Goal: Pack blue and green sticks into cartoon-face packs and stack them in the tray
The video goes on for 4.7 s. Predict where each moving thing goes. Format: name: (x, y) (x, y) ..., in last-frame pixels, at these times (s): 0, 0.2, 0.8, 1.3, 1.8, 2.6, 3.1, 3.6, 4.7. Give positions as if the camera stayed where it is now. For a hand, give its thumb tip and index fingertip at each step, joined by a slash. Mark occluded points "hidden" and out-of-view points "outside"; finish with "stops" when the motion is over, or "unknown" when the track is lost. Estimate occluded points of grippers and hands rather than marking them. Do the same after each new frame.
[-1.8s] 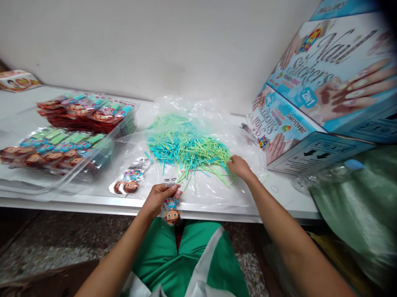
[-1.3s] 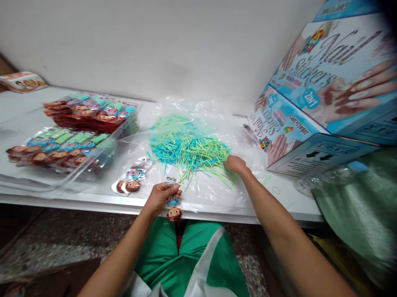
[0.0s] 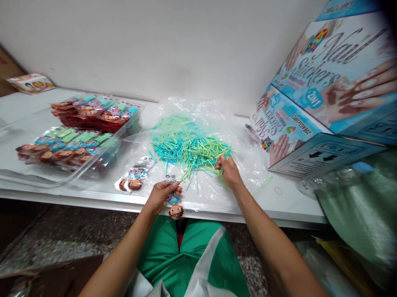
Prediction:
cartoon-face pack: (174, 199) (174, 199) (174, 199) (174, 199) (174, 200) (173, 199) (174, 200) (174, 200) (188, 197)
bunch of green sticks: (223, 158) (214, 169) (206, 178) (213, 189) (224, 183) (225, 173) (217, 178) (213, 180) (194, 194)
left hand: (178, 184)/(179, 184) (178, 185)/(179, 184) (178, 185)/(180, 184) (178, 185)/(179, 184) (178, 185)/(179, 184) (177, 184)/(179, 184) (177, 184)/(180, 184) (177, 185)/(180, 183) (186, 198)/(191, 197)
right hand: (222, 157)/(220, 161) (212, 168)/(209, 170) (205, 182)/(206, 183) (219, 193)/(218, 192) (228, 189)/(227, 186) (222, 172)/(219, 173) (213, 179)/(210, 180) (210, 182)/(208, 183) (199, 201)/(190, 180)

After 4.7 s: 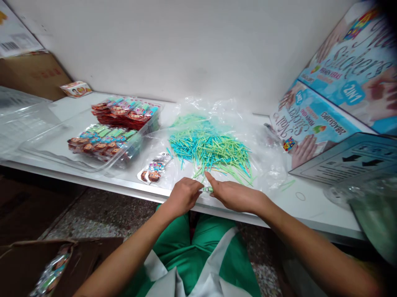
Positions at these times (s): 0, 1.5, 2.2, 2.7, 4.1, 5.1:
cartoon-face pack: (202, 191) (197, 210) (197, 210) (198, 211) (200, 215) (197, 198)
bunch of green sticks: (208, 189) (202, 183) (201, 183) (203, 184) (205, 187) (201, 179)
left hand: (200, 192)/(205, 191) (206, 190)/(209, 193) (205, 188)/(207, 193) (206, 190)/(209, 194) (209, 193)/(211, 199) (204, 188)/(207, 186)
right hand: (213, 196)/(204, 175) (208, 183)/(206, 184) (210, 185)/(208, 187) (212, 186)/(211, 189) (211, 185)/(207, 181) (211, 186)/(212, 171)

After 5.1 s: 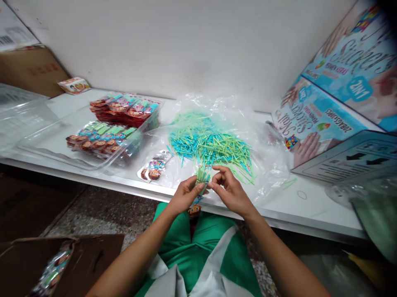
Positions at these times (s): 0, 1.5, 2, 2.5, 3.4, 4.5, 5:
cartoon-face pack: (198, 196) (96, 140) hidden hidden hidden hidden hidden
cartoon-face pack: (158, 165) (158, 165) (156, 165) (155, 165) (195, 178) (191, 182) (192, 183)
bunch of green sticks: (202, 177) (109, 134) hidden hidden hidden hidden hidden
left hand: (205, 186)/(208, 184) (110, 137)/(105, 133) (174, 159)/(173, 158) (153, 158)/(149, 159) (197, 168)/(198, 165) (194, 174)/(196, 172) (194, 175)/(196, 172)
right hand: (212, 184)/(213, 169) (217, 179)/(215, 173) (223, 183)/(221, 180) (227, 186)/(223, 182) (198, 177)/(199, 181) (232, 159)/(233, 158) (248, 150)/(249, 154)

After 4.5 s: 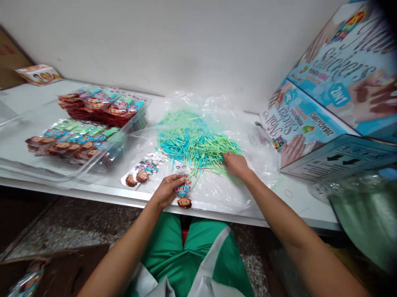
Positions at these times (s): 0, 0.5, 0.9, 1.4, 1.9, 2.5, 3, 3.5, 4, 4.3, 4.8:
cartoon-face pack: (183, 189) (184, 190) (184, 190) (184, 190) (186, 193) (190, 200) (191, 205) (193, 195) (200, 197) (205, 205) (197, 212)
bunch of blue and green sticks: hidden (243, 151) (232, 165) (240, 157) (228, 175) (225, 178) (211, 181) (204, 191) (204, 195) (208, 204) (199, 187)
left hand: (186, 180)/(188, 176) (186, 180)/(188, 176) (186, 180)/(188, 176) (186, 180)/(188, 177) (187, 182)/(188, 178) (192, 186)/(195, 184) (201, 194)/(198, 196) (195, 195)/(197, 196) (200, 201)/(198, 198) (208, 210)/(206, 210) (202, 195)/(203, 199)
right hand: (224, 161)/(225, 160) (240, 152)/(241, 156) (229, 167)/(232, 165) (237, 158)/(235, 157) (223, 176)/(220, 175) (222, 178)/(219, 180) (209, 186)/(203, 180) (208, 200)/(198, 190) (217, 200)/(196, 178) (209, 211)/(193, 183) (207, 181)/(200, 177)

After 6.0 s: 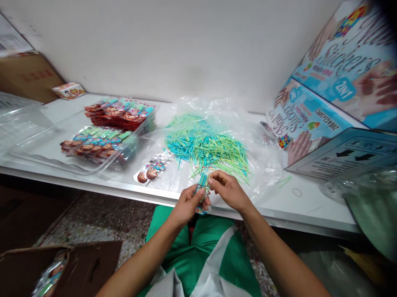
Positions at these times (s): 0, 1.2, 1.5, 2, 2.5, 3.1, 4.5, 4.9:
cartoon-face pack: (203, 202) (203, 207) (203, 207) (203, 206) (202, 205) (203, 197) (195, 182) (122, 148)
bunch of blue and green sticks: (203, 181) (205, 184) (205, 184) (205, 186) (204, 188) (204, 187) (195, 179) (122, 145)
left hand: (206, 190)/(208, 195) (207, 192)/(211, 199) (208, 192)/(211, 200) (208, 194)/(210, 201) (206, 194)/(210, 201) (208, 195)/(210, 200) (196, 191)/(198, 183) (124, 153)/(118, 141)
right hand: (209, 181)/(208, 181) (211, 184)/(209, 180) (209, 184)/(207, 183) (211, 185)/(207, 178) (209, 183)/(209, 183) (208, 179)/(201, 177) (210, 179)/(208, 180) (217, 168)/(217, 166)

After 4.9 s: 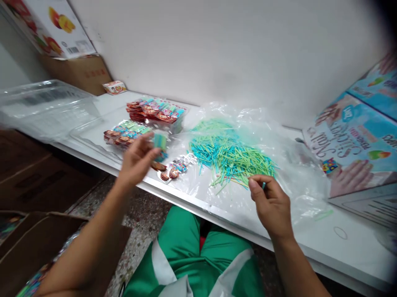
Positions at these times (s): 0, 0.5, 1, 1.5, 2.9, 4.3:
cartoon-face pack: (159, 146) (121, 124) (129, 131) hidden hidden hidden
cartoon-face pack: (181, 166) (181, 166) (181, 166) (182, 166) (210, 195) (206, 196)
bunch of blue and green sticks: (160, 143) (126, 119) hidden hidden hidden hidden
small bunch of green sticks: hidden hidden hidden hidden (262, 196) (266, 177)
left hand: (162, 151)/(157, 139) (129, 119)/(114, 113) (139, 122)/(132, 124) (188, 162)/(182, 159) (216, 185)/(213, 185) (211, 184)/(211, 184)
right hand: (251, 184)/(250, 181) (249, 184)/(249, 182) (245, 184)/(244, 182) (246, 190)/(240, 191) (259, 197)/(264, 202) (264, 175)/(257, 176)

